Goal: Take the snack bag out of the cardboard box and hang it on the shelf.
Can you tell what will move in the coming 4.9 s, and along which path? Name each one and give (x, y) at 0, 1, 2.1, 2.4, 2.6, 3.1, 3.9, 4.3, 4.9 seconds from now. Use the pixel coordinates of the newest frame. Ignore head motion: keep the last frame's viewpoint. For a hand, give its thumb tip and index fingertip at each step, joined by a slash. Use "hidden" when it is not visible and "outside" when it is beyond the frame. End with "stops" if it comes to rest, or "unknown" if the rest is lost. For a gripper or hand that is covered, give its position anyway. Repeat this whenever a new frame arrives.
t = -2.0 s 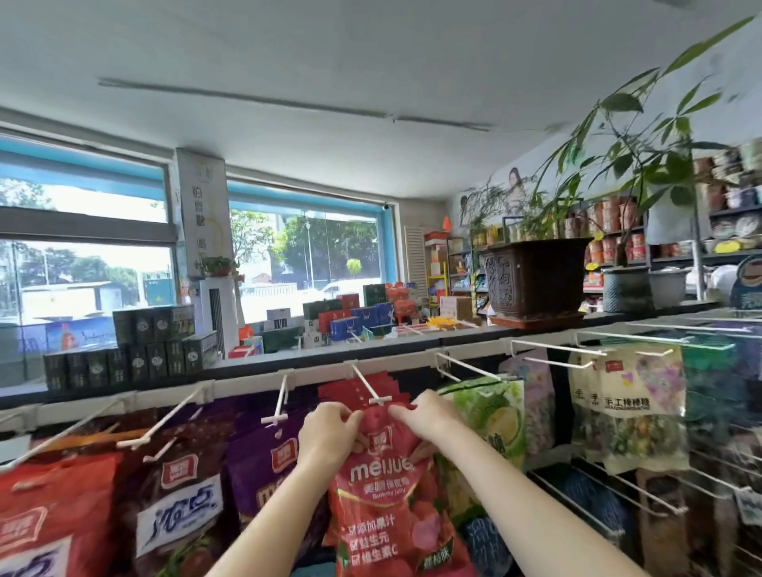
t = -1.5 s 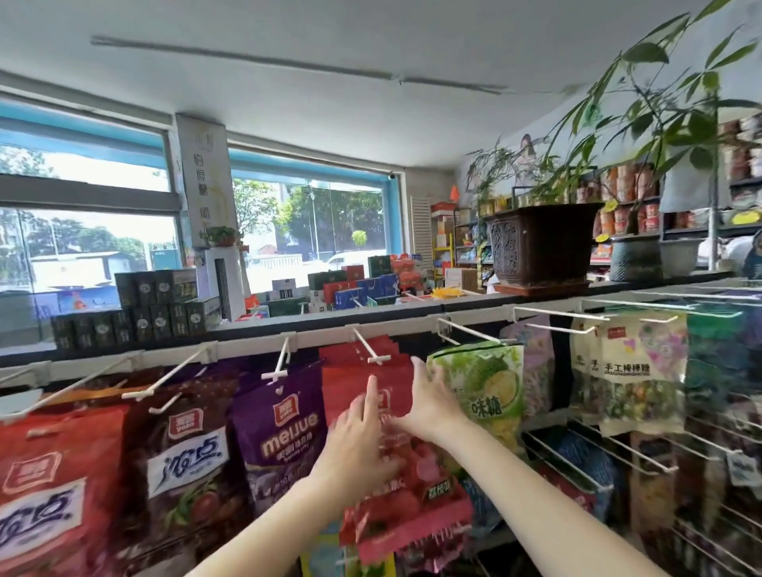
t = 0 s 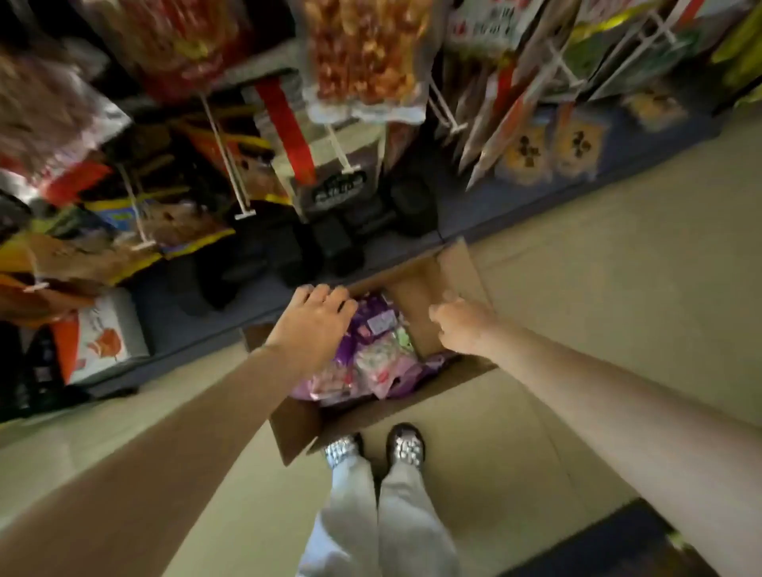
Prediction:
purple Meijue gummy bag: (348, 339) (399, 342) hidden hidden hidden hidden hidden hidden hidden
left hand: (338, 319)/(357, 287) (377, 342)/(385, 348) unknown
right hand: (442, 323)/(435, 313) (419, 327)/(422, 328) unknown

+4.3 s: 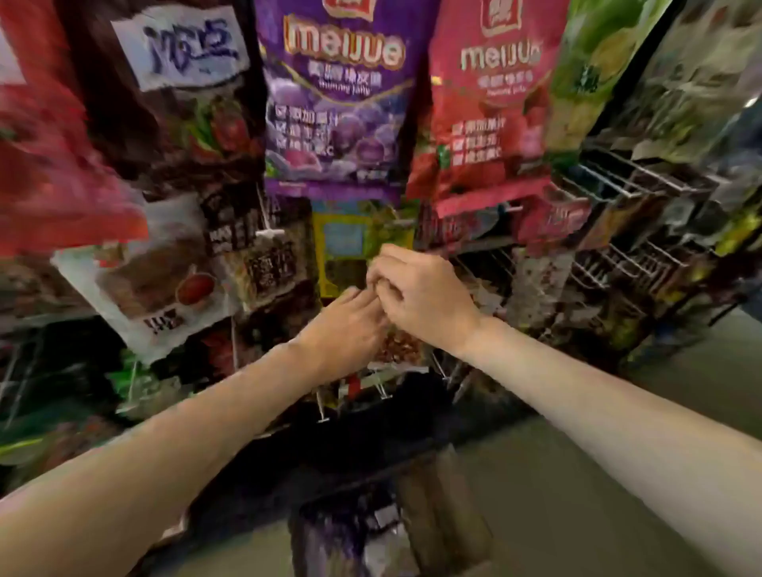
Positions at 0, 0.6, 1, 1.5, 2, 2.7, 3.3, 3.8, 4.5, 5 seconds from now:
purple candy bag with white label: (347, 523) (347, 523) (334, 524) (400, 504) (511, 318) (379, 110) (355, 106) (342, 83) stops
purple Meijue gummy bag: hidden (377, 518) (377, 518) (377, 518) (377, 518) (377, 518) (377, 518) (377, 518) (377, 518) (352, 530)
left hand: (376, 331)/(379, 316) (336, 547)/(345, 519) (334, 543)/(345, 524) (390, 480)/(392, 455) (451, 278)/(464, 273) outside outside (351, 251)/(378, 185) (338, 510)/(346, 490) (317, 549)/(320, 538)
right hand: (382, 270)/(370, 277) (400, 543)/(391, 538) (371, 557)/(365, 542) (406, 461)/(411, 472) (531, 214)/(553, 238) (428, 39)/outside (380, 70)/outside (401, 232)/(384, 202) (407, 513)/(401, 510) (336, 555)/(326, 533)

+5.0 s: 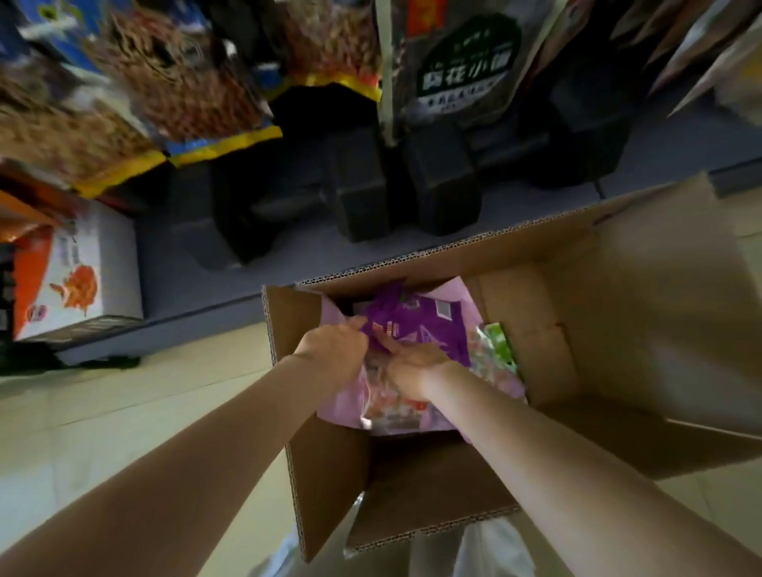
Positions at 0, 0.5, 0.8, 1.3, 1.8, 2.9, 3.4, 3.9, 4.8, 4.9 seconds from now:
pink star candy bag: (375, 393) (375, 393) (375, 393) (375, 393) (375, 393) (375, 393) (375, 393) (375, 393) (357, 378) (355, 375)

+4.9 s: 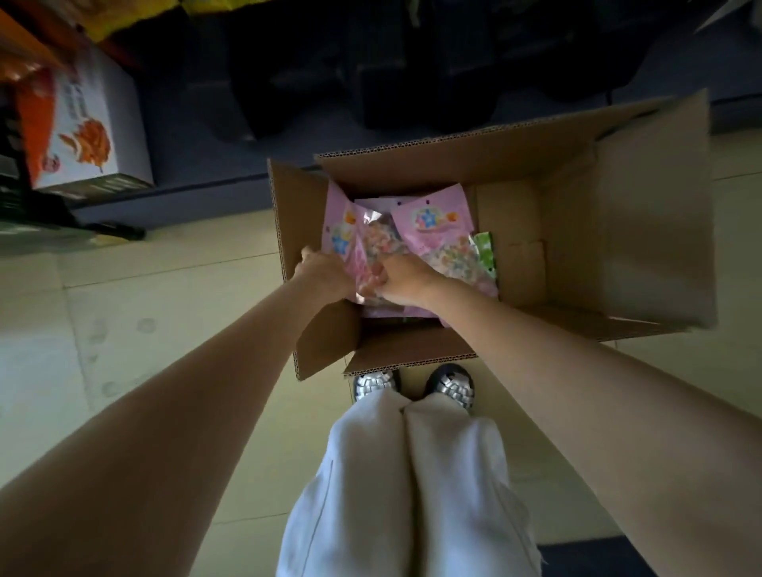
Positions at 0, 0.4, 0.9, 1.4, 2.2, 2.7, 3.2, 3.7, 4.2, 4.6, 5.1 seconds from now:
pink star candy bag: (361, 247) (373, 255) (553, 231) hidden hidden hidden hidden hidden hidden hidden hidden
pink star candy bag: (446, 242) (446, 242) (446, 242) (446, 242) (446, 242) (446, 242) (446, 242) (446, 242) (446, 242) (455, 253) (488, 243)
left hand: (342, 269)/(324, 256) (365, 279)/(351, 273) unknown
right hand: (376, 284)/(374, 279) (419, 279)/(407, 273) (685, 45)/outside unknown

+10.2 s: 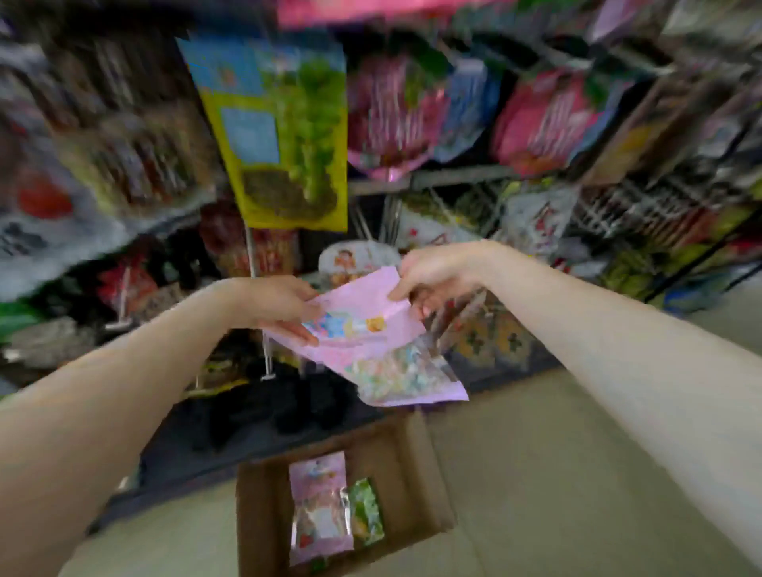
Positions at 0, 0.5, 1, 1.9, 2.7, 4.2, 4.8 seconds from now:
pink star candy bag: (371, 343) outside outside outside outside stops
pink star candy bag: (320, 508) hidden hidden hidden hidden (330, 475) (531, 217)
left hand: (328, 317)/(327, 328) outside outside outside (637, 82)/(648, 57) (313, 470)/(320, 442) (468, 118)/(468, 131)
right hand: (392, 302)/(400, 294) outside outside outside (701, 7)/(662, 40) (331, 472)/(330, 470) (558, 133)/(562, 155)

